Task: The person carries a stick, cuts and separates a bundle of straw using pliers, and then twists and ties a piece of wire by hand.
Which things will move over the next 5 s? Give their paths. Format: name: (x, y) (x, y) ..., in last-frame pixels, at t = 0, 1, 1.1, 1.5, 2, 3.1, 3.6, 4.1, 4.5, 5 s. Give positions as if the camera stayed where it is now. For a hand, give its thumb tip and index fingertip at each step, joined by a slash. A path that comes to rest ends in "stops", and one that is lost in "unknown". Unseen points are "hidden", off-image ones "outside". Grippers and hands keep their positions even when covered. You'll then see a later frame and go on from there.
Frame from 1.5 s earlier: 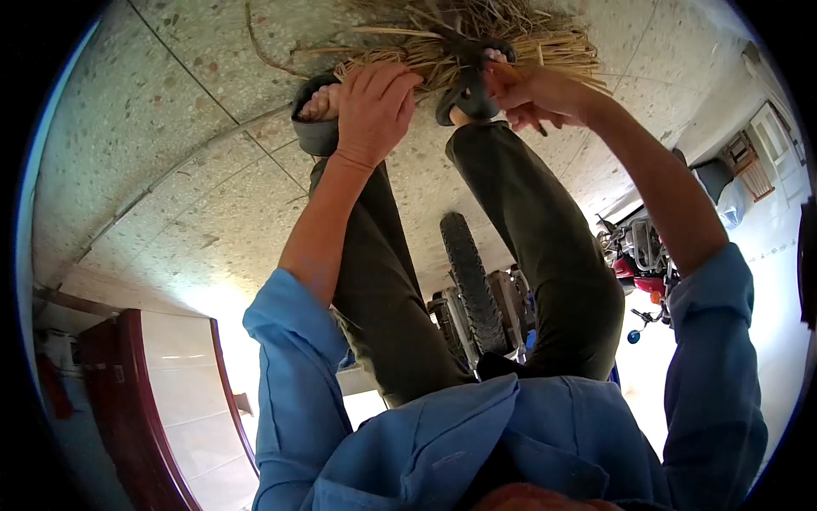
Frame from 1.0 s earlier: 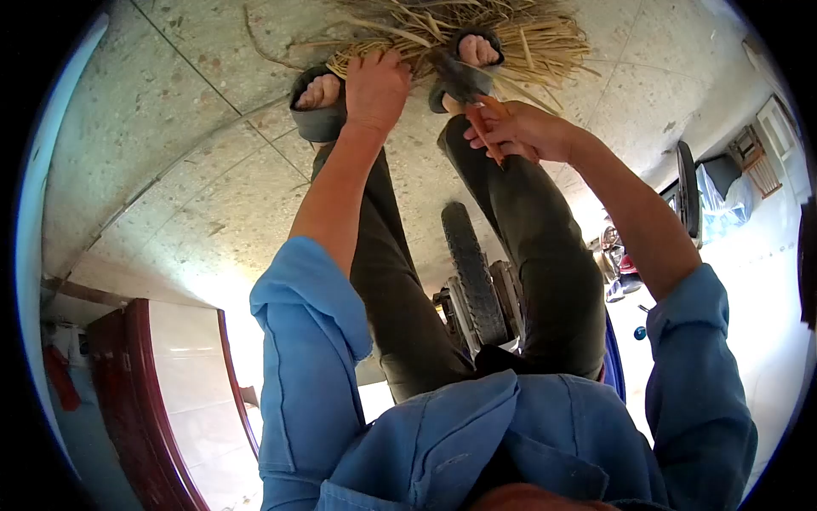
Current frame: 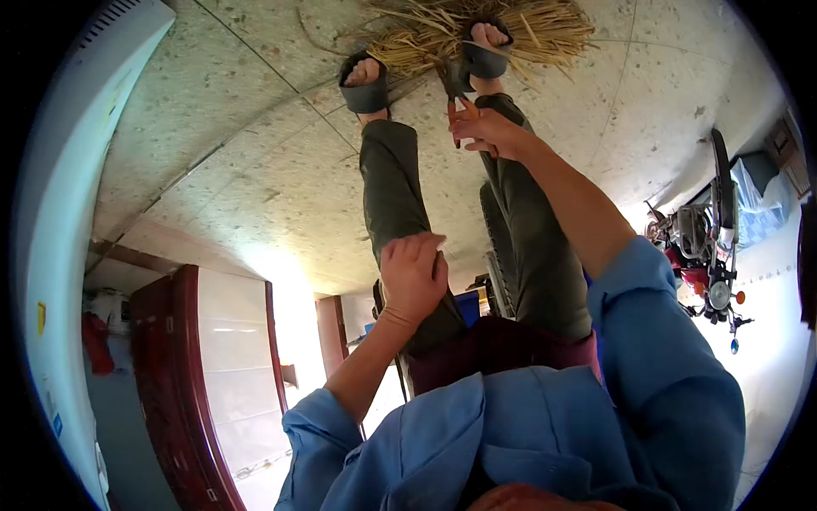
bundle of dry straw: (470, 33) (470, 33) (470, 33) (470, 33) (458, 26) (758, 366) (787, 367) hidden hidden hidden
orange-handled pliers: (457, 100) (468, 298) (467, 311) (505, 307) (446, 222) (631, 419) (736, 384) (785, 327) (793, 307) (801, 258)
left hand: (440, 256)/(443, 243) (391, 247)/(387, 233) (394, 250)/(388, 238) (405, 244)/(398, 235) (397, 74)/(363, 39) (629, 436)/(670, 453) (733, 414)/(759, 410) unknown
right hand: (459, 131)/(453, 129) (489, 342)/(485, 340) (492, 345)/(476, 337) (514, 341)/(514, 339) (442, 254)/(447, 252) (620, 430)/(621, 423) (738, 399)/(740, 385) (793, 333)/(790, 319) (796, 320)/(798, 293) (803, 263)/(800, 256)

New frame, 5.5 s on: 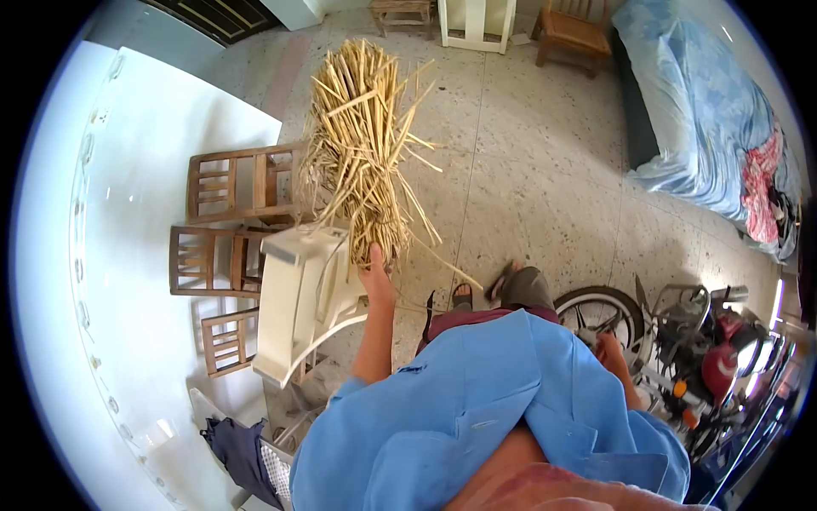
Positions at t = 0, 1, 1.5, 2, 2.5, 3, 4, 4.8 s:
bundle of dry straw: (364, 153) (302, 66) (299, 63) (303, 71) (333, 105) (350, 103) (343, 106) (343, 106)
orange-handled pliers: (603, 342) (479, 25) (367, 2) (328, 23) (331, 57) (312, 68) (338, 57) (337, 60)
left hand: (376, 245)/(370, 243) (312, 80)/(317, 97) (313, 78)/(319, 88) (316, 87)/(323, 96) (340, 119)/(349, 131) (361, 110)/(366, 121) outside/(304, 0) outside
right hand: (599, 330)/(600, 339) (476, 32)/(482, 31) (369, 7)/(372, 6) (333, 26)/(333, 25) (336, 51)/(336, 54) (315, 59)/(318, 67) (342, 51)/(341, 51) (340, 54)/(339, 56)

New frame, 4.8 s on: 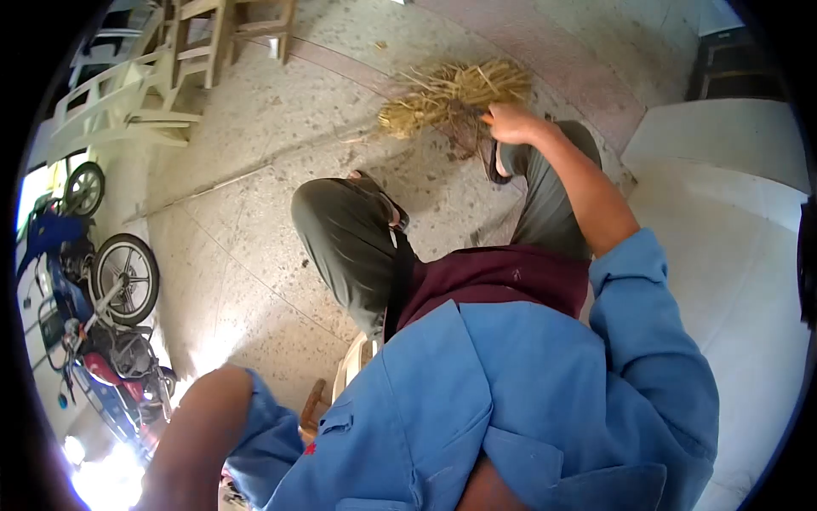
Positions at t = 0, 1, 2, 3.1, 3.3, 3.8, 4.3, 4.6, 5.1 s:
orange-handled pliers: (483, 118) (454, 122) (441, 101) (434, 98) (435, 100) (437, 84) (447, 87) (446, 111) (432, 131)
right hand: (495, 130)/(499, 127) (454, 125)/(456, 118) (456, 94)/(446, 92) (448, 90)/(447, 90) (448, 93)/(445, 92) (438, 102)/(432, 99) (437, 108)/(435, 101) (430, 120)/(434, 114) (432, 147)/(444, 129)

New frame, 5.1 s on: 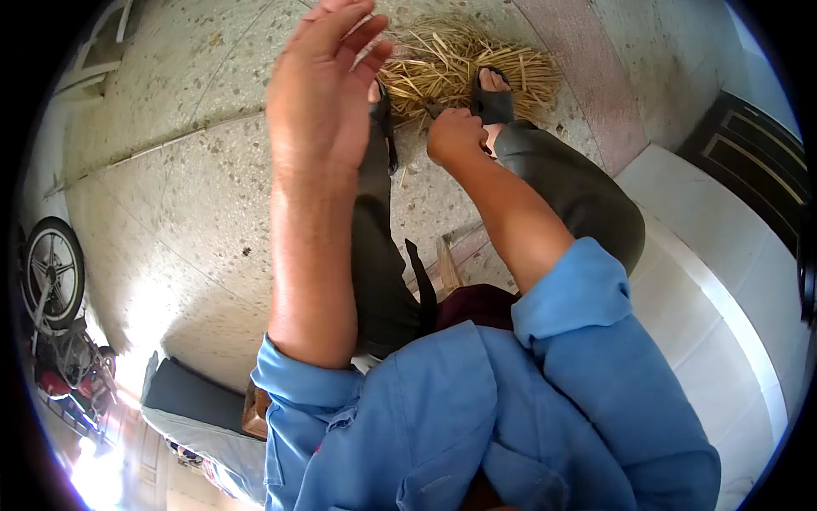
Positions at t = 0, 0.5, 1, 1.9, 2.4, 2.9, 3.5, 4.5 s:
orange-handled pliers: (444, 119) (456, 104) (449, 67) (442, 74) (446, 86) (444, 80) (446, 78) (440, 90)
left hand: (335, 5)/outside (401, 68)/(402, 40) (395, 102)/(406, 69) (394, 112)/(401, 80) (400, 101)/(404, 73) (385, 109)/(402, 89) (387, 108)/(403, 90) (400, 109)/(403, 92)
right hand: (439, 141)/(459, 119) (469, 117)/(475, 108) (460, 82)/(464, 85) (448, 87)/(451, 92) (453, 99)/(451, 103) (449, 87)/(445, 94) (455, 87)/(453, 92) (438, 106)/(445, 106)

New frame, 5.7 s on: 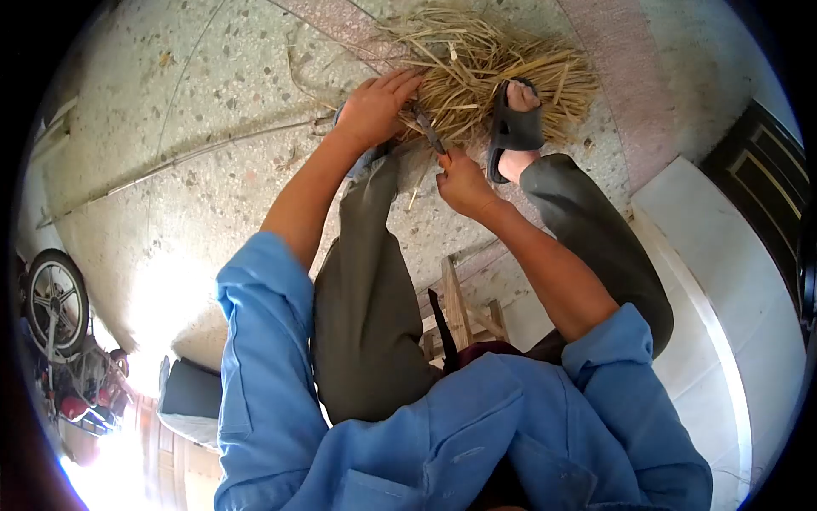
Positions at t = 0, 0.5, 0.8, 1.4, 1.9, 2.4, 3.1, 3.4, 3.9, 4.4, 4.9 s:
orange-handled pliers: (438, 146) (450, 132) (497, 169) (449, 167) (462, 165) (462, 107) (472, 105) (495, 113) (538, 110) (507, 46) (540, 33)
left hand: (402, 115)/(421, 76) (399, 112)/(418, 76) (404, 111)/(418, 74) (403, 110)/(418, 74) (406, 110)/(417, 74) (407, 109)/(417, 74) (426, 126)/(412, 71) (424, 123)/(411, 72) (425, 119)/(421, 70) (431, 130)/(423, 120) (415, 88)/(413, 72)
right hand: (442, 175)/(447, 160) (456, 155)/(460, 158) (511, 198)/(513, 196) (453, 184)/(442, 179) (455, 181)/(457, 182) (487, 117)/(481, 114) (498, 115)/(506, 113) (526, 126)/(519, 120) (537, 131)/(534, 119) (510, 60)/(517, 43) (435, 114)/(446, 115)

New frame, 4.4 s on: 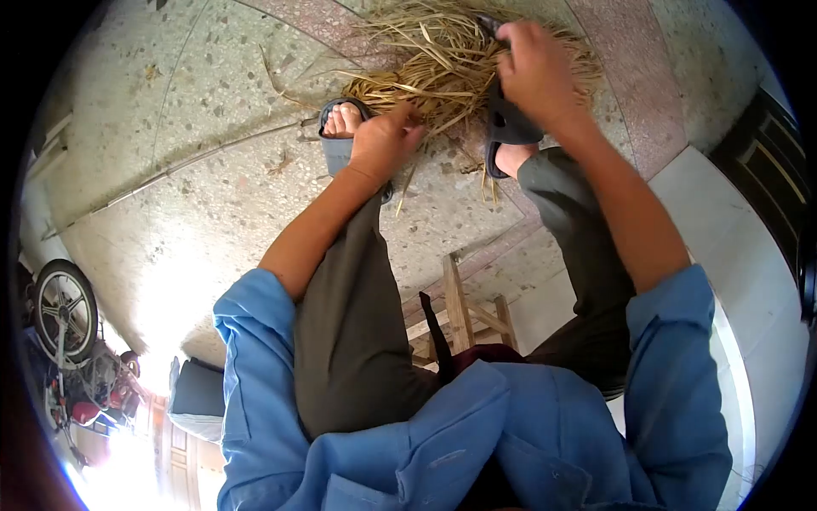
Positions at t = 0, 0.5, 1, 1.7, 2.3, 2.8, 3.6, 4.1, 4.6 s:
orange-handled pliers: (500, 33) (539, 18) stops
thin piece of wire: hidden hidden (428, 141) (424, 146) (433, 173) (448, 231) outside outside outside
left hand: (420, 127)/(411, 116) (398, 84)/(395, 68) (392, 74)/(387, 67) (394, 136)/(393, 74) (392, 71)/(419, 29) (394, 96)/(388, 40) outside outside (460, 508)/(493, 506)
right hand: (499, 48)/(506, 29) (423, 109)/(437, 110) (428, 153)/(434, 157) (423, 155)/(433, 165) (436, 196)/(443, 196) (451, 250)/(457, 260) outside outside outside

